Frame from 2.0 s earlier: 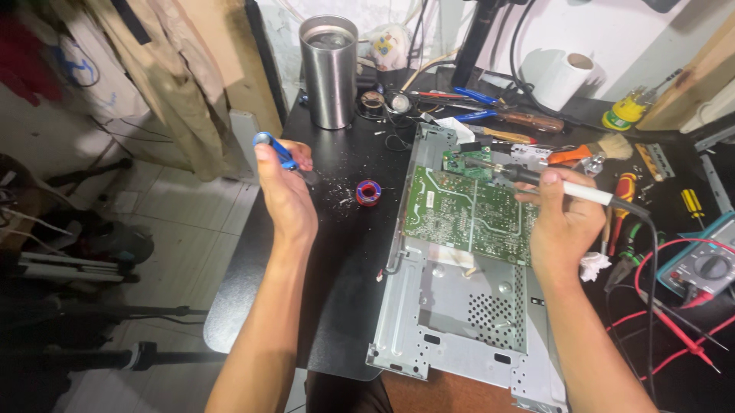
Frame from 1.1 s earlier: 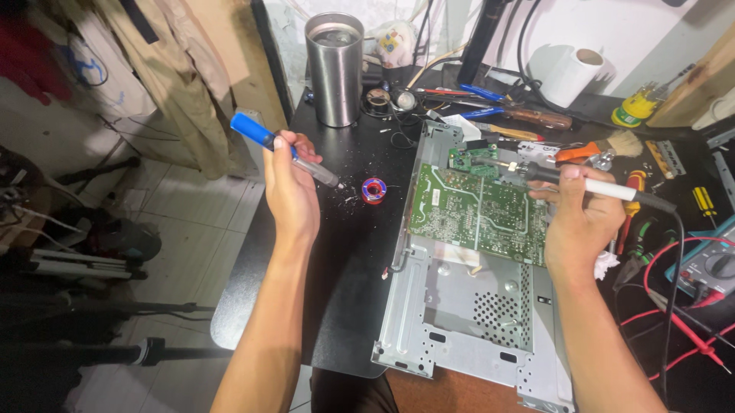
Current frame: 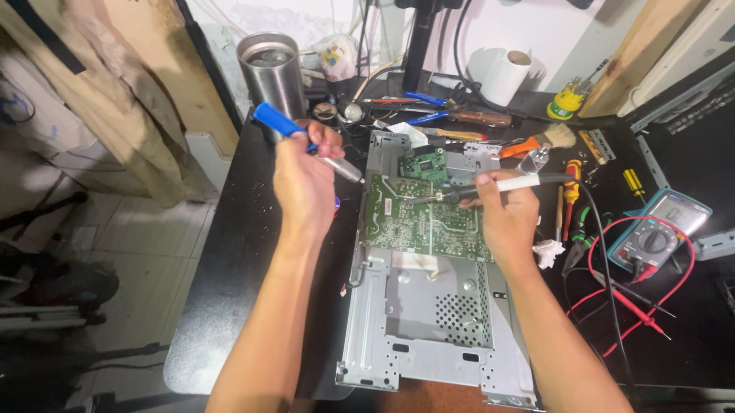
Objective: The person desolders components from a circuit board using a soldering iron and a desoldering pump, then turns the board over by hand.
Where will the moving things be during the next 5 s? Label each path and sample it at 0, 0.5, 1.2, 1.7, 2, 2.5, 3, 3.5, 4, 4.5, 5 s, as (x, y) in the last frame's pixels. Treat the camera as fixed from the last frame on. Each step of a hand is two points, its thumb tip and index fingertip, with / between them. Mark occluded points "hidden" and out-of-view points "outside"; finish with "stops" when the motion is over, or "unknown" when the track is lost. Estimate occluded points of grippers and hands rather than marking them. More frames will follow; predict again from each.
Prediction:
blue and silver desoldering pump: (310, 145) (286, 147) (325, 174) (338, 182) (341, 184) (350, 188) (356, 190) (231, 163) (221, 179) (219, 176) (228, 165)
soldering iron with white and black handle: (482, 188) (478, 189) (478, 190) (477, 191) (477, 191) (477, 192) (477, 191) (497, 186) stops
left hand: (301, 130)/(311, 137) (281, 139)/(285, 122) (325, 175)/(317, 155) (341, 184)/(334, 165) (344, 188)/(339, 169) (355, 191)/(351, 176) (362, 192)/(359, 178) (208, 154)/(215, 129) (195, 163)/(217, 172) (205, 163)/(219, 169) (224, 154)/(240, 147)
right hand: (481, 176)/(479, 181) (478, 178)/(477, 183) (477, 179)/(476, 183) (476, 180)/(475, 183) (477, 180)/(476, 183) (476, 180)/(476, 182) (477, 179)/(475, 183) (500, 172)/(496, 176) stops

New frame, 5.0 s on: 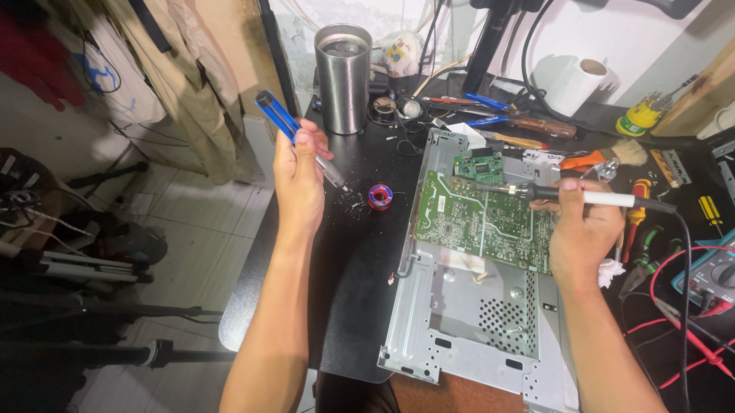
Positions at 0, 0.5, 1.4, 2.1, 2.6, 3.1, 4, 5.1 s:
blue and silver desoldering pump: (303, 142) (292, 154) (331, 154) (386, 156) (393, 162) (393, 164) (401, 171) (410, 176)
soldering iron with white and black handle: (565, 196) (566, 196) (561, 196) (549, 200) (544, 200) stops
left hand: (302, 131)/(315, 126) (251, 138)/(290, 146) (328, 140)/(328, 125) (388, 157)/(382, 133) (401, 165)/(394, 141) (399, 165)/(392, 144) (408, 173)/(401, 152) (417, 179)/(412, 162)
right hand: (570, 181)/(562, 186) (571, 181)/(563, 187) (565, 184)/(560, 186) (550, 189)/(547, 191) (544, 188)/(539, 193) stops

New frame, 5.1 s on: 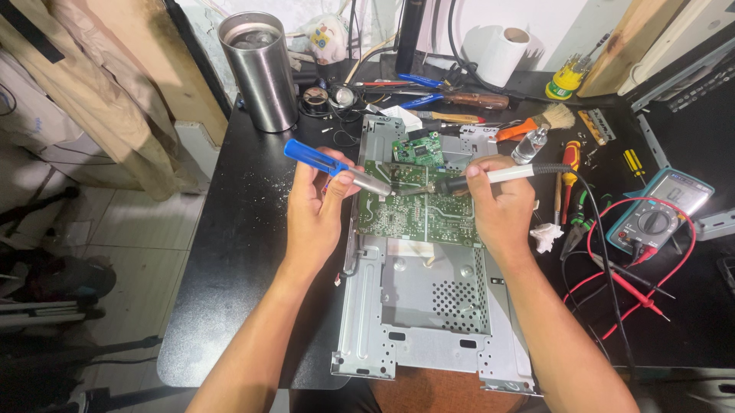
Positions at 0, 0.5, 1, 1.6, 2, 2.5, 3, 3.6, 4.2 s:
blue and silver desoldering pump: (341, 172) (285, 149) (232, 162) (242, 160) (239, 158) (238, 152) (230, 163) (223, 162) (223, 163)
soldering iron with white and black handle: (473, 180) (496, 175) (494, 174) (491, 175) (496, 176) stops
left hand: (348, 174)/(341, 157) (290, 148)/(284, 123) (189, 151)/(238, 154) (226, 150)/(256, 160) (237, 153)/(254, 156) (218, 148)/(250, 144) (226, 159)/(240, 157) (221, 158)/(234, 157) (220, 160)/(229, 157)
right hand: (472, 168)/(472, 172) (496, 161)/(495, 165) stops

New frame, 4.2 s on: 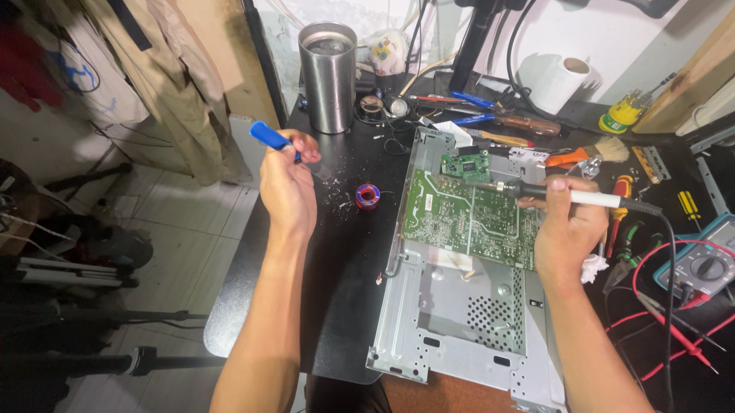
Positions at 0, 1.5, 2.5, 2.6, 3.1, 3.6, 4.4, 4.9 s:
blue and silver desoldering pump: (292, 151) (364, 153) (387, 169) (389, 170) (400, 176) (401, 179) (378, 161) (301, 154)
soldering iron with white and black handle: (554, 194) (529, 200) (523, 201) (523, 201) (524, 201) (523, 200) (535, 200) (535, 201)
left hand: (289, 149)/(297, 146) (368, 153)/(364, 136) (397, 173)/(392, 155) (398, 174)/(394, 156) (411, 182)/(406, 163) (414, 184)/(409, 166) (388, 163)/(379, 145) (257, 139)/(303, 147)
right hand: (558, 181)/(553, 185) (531, 188)/(526, 191) (523, 189)/(518, 194) (523, 189)/(520, 194) (524, 189)/(520, 194) (523, 189)/(520, 195) (536, 186)/(532, 191) (535, 187)/(532, 192)

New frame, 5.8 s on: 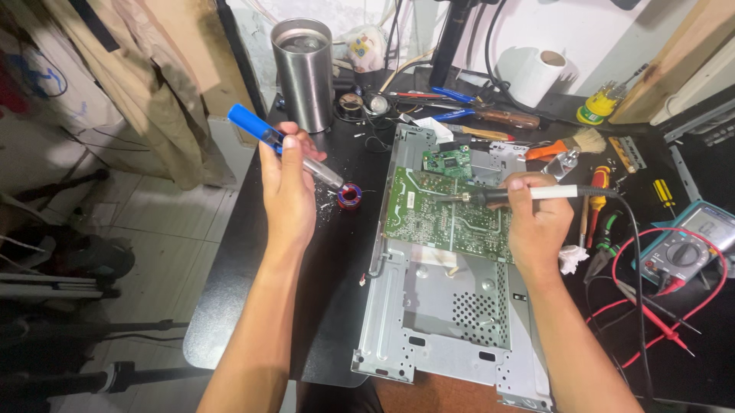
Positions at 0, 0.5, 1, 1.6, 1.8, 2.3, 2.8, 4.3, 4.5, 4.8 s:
blue and silver desoldering pump: (288, 149) (342, 156) (361, 166) (371, 173) (373, 174) (376, 176) (377, 177) (287, 153) (323, 156) (335, 157)
left hand: (289, 139)/(295, 126) (354, 157)/(346, 126) (373, 172)/(367, 151) (384, 181)/(378, 159) (386, 183)/(380, 163) (390, 184)/(383, 164) (390, 180)/(382, 167) (285, 140)/(293, 131) (332, 154)/(332, 139) (342, 155)/(332, 128)

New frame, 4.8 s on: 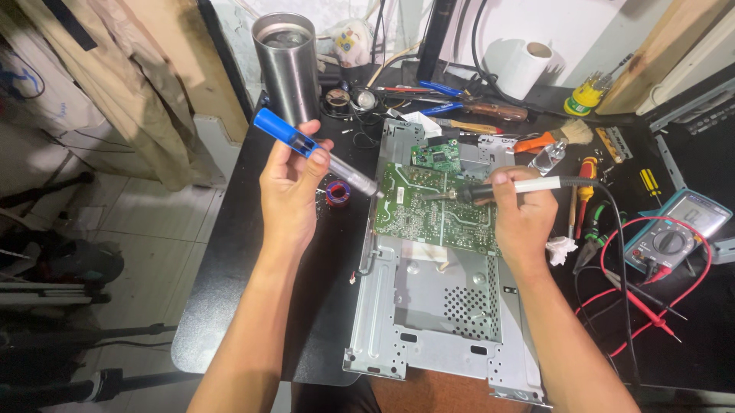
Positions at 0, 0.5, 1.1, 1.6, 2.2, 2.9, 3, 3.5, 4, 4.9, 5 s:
blue and silver desoldering pump: (318, 155) (341, 160) (354, 169) (357, 171) (364, 172) (262, 151) (254, 154) (250, 155) (304, 162) (344, 159) (350, 164)
left hand: (325, 153)/(314, 125) (350, 164)/(344, 142) (361, 172)/(357, 153) (364, 175)/(360, 158) (372, 176)/(369, 164) (216, 134)/(264, 138) (204, 137)/(253, 144) (234, 144)/(252, 150) (312, 155)/(311, 145) (355, 166)/(348, 147) (359, 168)/(351, 149)

